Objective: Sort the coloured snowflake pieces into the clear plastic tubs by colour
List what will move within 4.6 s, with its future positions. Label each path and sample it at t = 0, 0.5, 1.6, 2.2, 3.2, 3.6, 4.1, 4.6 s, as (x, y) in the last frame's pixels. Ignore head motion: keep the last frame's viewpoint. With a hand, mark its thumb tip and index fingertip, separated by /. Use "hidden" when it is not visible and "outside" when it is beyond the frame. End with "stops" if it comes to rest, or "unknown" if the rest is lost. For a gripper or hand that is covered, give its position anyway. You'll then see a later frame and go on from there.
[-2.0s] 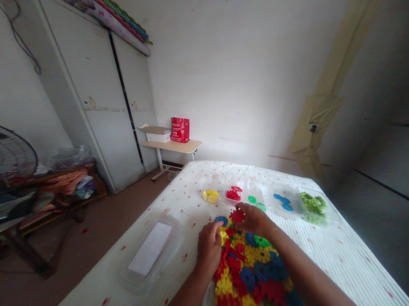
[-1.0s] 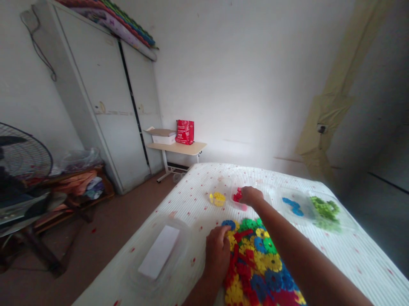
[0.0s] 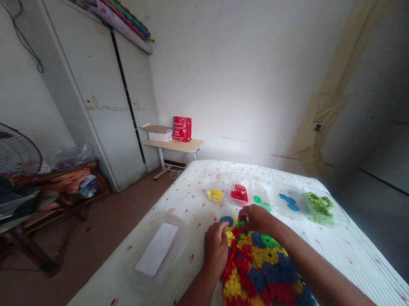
red snowflake piece: (240, 230) (241, 225) (239, 187) hidden hidden hidden hidden hidden
red snowflake piece: hidden hidden hidden hidden hidden (276, 265) (289, 253) (271, 268)
left hand: (222, 235)/(229, 224) (221, 234)/(227, 223) (221, 234)/(226, 222) (221, 233)/(226, 222) (230, 236)/(238, 235) (243, 255)/(251, 248) (246, 255)/(253, 253) (260, 268)/(265, 257)
right hand: (248, 223)/(241, 222) (246, 231)/(236, 222) (247, 188)/(240, 187) (259, 212)/(251, 209) unknown

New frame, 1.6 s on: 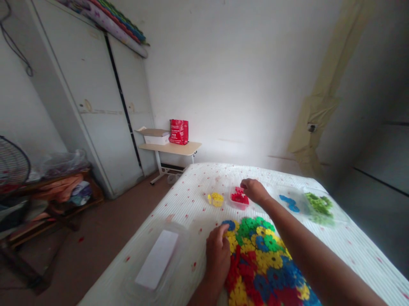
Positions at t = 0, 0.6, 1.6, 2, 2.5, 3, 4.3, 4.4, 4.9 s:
red snowflake piece: hidden hidden hidden (281, 269) (293, 256) (276, 273) (253, 259) (253, 259) (248, 258)
left hand: (224, 239)/(228, 226) (223, 238)/(228, 226) (233, 241)/(241, 239) (247, 260)/(255, 252) (250, 260)/(257, 257) (265, 273)/(270, 261) (236, 228)/(242, 226) (232, 233)/(239, 232) (220, 233)/(225, 230)
right hand: (247, 190)/(241, 189) (261, 214)/(253, 212) unknown

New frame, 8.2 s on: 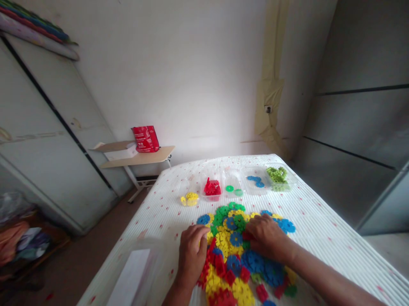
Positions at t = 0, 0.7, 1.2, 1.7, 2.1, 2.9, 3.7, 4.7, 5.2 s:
red snowflake piece: (247, 235) (239, 215) (211, 190) hidden hidden hidden hidden hidden hidden
yellow snowflake piece: hidden hidden (204, 233) (204, 233) (204, 235) (201, 227) (201, 226) (181, 206) (186, 199)
left hand: (202, 237)/(210, 232) (199, 236)/(204, 228) (195, 234)/(200, 226) (200, 240)/(201, 228) (201, 242)/(202, 226) (198, 230)/(197, 229) (196, 233)/(199, 229) (181, 202)/(178, 201) unknown
right hand: (254, 238)/(252, 239) (241, 219)/(238, 218) (213, 191)/(213, 185) (270, 201)/(268, 201) (280, 199)/(277, 199) (279, 200)/(276, 200) stops

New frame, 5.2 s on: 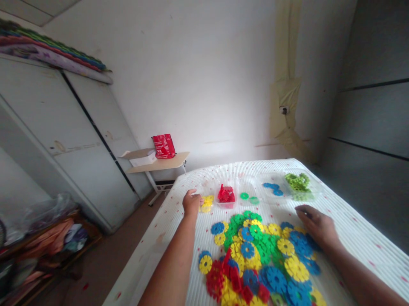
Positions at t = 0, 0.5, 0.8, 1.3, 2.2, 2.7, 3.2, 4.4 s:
blue snowflake piece: hidden hidden (310, 240) (310, 240) (306, 232) (301, 234) (296, 204) (273, 187)
right hand: (299, 212)/(296, 212) (299, 212)/(296, 212) (299, 212)/(294, 213) (313, 228)/(312, 229) (312, 237)/(299, 228) (309, 243)/(303, 233) (297, 205)/(301, 205) (298, 232)/(297, 226)

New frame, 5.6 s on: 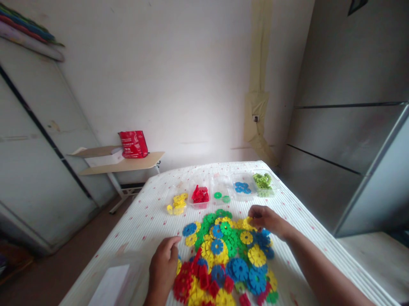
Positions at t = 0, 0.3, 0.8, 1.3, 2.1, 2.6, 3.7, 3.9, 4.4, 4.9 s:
yellow snowflake piece: (249, 224) (228, 236) (213, 255) (173, 210) (177, 204) hidden hidden hidden hidden hidden
left hand: (175, 244)/(181, 240) (197, 250)/(199, 243) (206, 260)/(209, 260) (173, 211)/(173, 212) (176, 241)/(179, 240) (177, 245)/(181, 243) stops
right hand: (250, 223)/(253, 221) (234, 240)/(237, 237) (224, 258)/(221, 257) (223, 256)/(219, 260) (235, 223)/(228, 225) (228, 216)/(216, 209) (236, 220)/(231, 220) (237, 217)/(231, 217) (238, 229)/(230, 224) (237, 225)/(235, 221)

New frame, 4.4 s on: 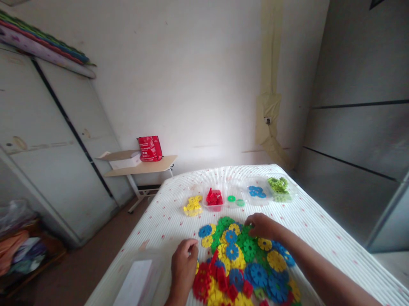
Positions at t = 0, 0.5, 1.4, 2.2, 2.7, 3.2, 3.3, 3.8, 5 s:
green snowflake piece: (247, 229) (249, 225) (235, 197) stops
blue snowflake piece: hidden hidden hidden hidden hidden (282, 242) (282, 242) (275, 229) (256, 194)
pile of mixed-colour snowflake pieces: (243, 262) (243, 262) (243, 262) (243, 262) (243, 262) (254, 264) (253, 264) (250, 263) (250, 263)
left hand: (195, 245)/(199, 244) (195, 245)/(199, 244) (195, 245)/(198, 243) (215, 221)/(214, 213) outside/(227, 282) (240, 279)/(233, 240) (242, 275)/(233, 238) (212, 250)/(209, 234) (203, 244)/(200, 235)
right hand: (254, 233)/(245, 228) (253, 229)/(251, 225) (274, 214)/(273, 216) (282, 225)/(280, 227) (284, 224)/(282, 225) (290, 251)/(278, 236) (288, 254)/(276, 237) (279, 229)/(278, 235) (275, 202)/(274, 206)

